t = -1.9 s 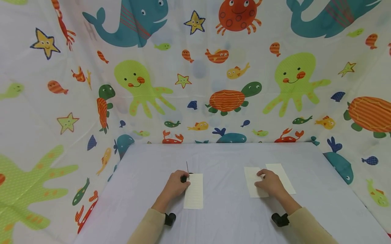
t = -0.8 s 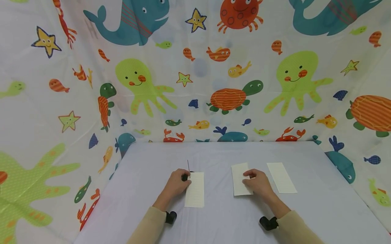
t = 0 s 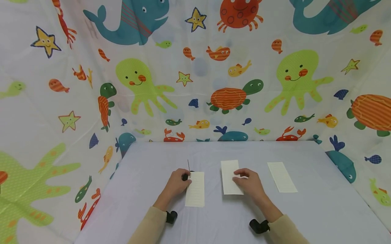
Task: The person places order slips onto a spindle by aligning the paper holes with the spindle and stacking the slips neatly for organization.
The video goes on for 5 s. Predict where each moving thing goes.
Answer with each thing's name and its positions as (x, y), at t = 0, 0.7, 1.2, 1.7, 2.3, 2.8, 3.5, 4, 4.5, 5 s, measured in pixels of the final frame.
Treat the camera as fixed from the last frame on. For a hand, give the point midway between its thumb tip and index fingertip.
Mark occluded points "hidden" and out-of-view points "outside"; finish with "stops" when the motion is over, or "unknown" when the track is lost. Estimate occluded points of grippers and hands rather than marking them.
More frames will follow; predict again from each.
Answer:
white lined order slip: (232, 178) (223, 174) (215, 172) (209, 169) (201, 167) (196, 168) (194, 170) stops
left hand: (186, 178) (186, 178) (186, 179) (182, 174) (178, 164) (178, 154) (183, 155) stops
right hand: (231, 177) (223, 173) (214, 171) (208, 168) (200, 166) (195, 167) (193, 170) stops

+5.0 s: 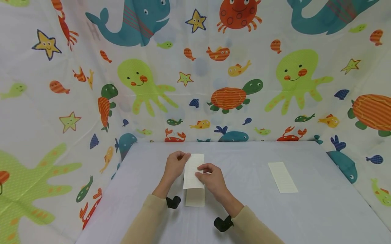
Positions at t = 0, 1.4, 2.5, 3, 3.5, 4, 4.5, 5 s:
white lined order slip: (194, 171) (194, 181) (196, 188) stops
left hand: (185, 156) (186, 166) (186, 173) (184, 174) (188, 179) stops
right hand: (193, 171) (194, 183) (197, 192) (198, 192) (198, 192) (202, 195) (209, 196) (223, 194)

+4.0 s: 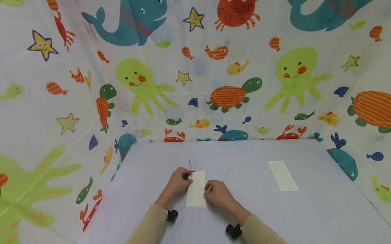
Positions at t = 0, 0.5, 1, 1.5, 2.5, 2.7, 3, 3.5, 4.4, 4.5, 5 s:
white lined order slip: (283, 176) (283, 176) (283, 176) (283, 176) (283, 176) (283, 176) (283, 176) (283, 176) (275, 175) (275, 175) (270, 176)
right hand: (202, 195) (209, 196) (224, 194) (239, 190) (269, 177) (274, 176) (279, 174) (283, 174) (283, 175) (283, 176) (280, 176)

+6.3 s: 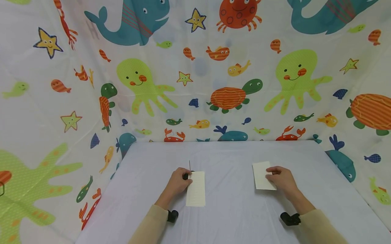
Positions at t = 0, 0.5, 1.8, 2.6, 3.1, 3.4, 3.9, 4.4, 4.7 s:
white lined order slip: (264, 176) (256, 177) (233, 181) (222, 181) (217, 178) (215, 176) (211, 173) (205, 170) (202, 170)
left hand: (188, 178) (187, 179) (187, 178) (187, 179) (187, 179) (187, 179) (186, 177) (181, 166) (180, 159)
right hand: (265, 175) (256, 175) (234, 178) (221, 179) (216, 175) (214, 173) (210, 170) (205, 168) (201, 167)

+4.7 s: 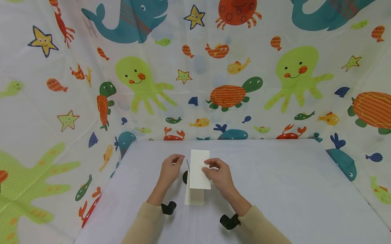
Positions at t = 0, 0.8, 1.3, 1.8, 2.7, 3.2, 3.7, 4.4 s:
white lined order slip: (200, 169) (193, 170) (192, 170) (192, 169) (191, 170) (191, 174) (193, 177) (194, 183)
left hand: (180, 158) (184, 153) (184, 154) (184, 154) (184, 155) (184, 160) (185, 163) (185, 168)
right hand: (201, 166) (194, 166) (192, 167) (193, 166) (192, 168) (192, 172) (194, 176) (195, 182)

